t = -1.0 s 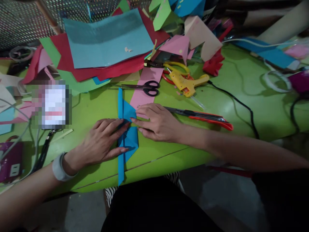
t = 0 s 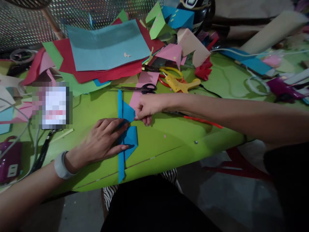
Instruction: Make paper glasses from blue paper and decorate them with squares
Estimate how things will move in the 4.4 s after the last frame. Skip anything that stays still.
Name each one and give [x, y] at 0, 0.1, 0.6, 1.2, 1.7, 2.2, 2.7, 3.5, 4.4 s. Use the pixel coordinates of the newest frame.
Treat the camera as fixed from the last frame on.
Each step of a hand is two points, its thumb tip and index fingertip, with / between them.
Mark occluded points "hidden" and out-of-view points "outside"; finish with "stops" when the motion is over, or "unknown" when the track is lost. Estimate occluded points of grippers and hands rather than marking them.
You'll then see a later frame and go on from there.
left hand: [128, 149]/[129, 125] [128, 149]/[128, 125] [127, 149]/[129, 125] [127, 150]/[129, 126] [131, 119]/[120, 128] [135, 125]/[123, 131] [132, 129]/[118, 136] [122, 149]/[124, 137] [127, 152]/[126, 131]
right hand: [132, 122]/[139, 123] [133, 122]/[139, 123] [132, 122]/[141, 121] [131, 127]/[141, 124] [131, 125]/[141, 124] [133, 123]/[143, 124] [130, 126]/[142, 124] [132, 136]/[135, 126] [131, 123]/[126, 117]

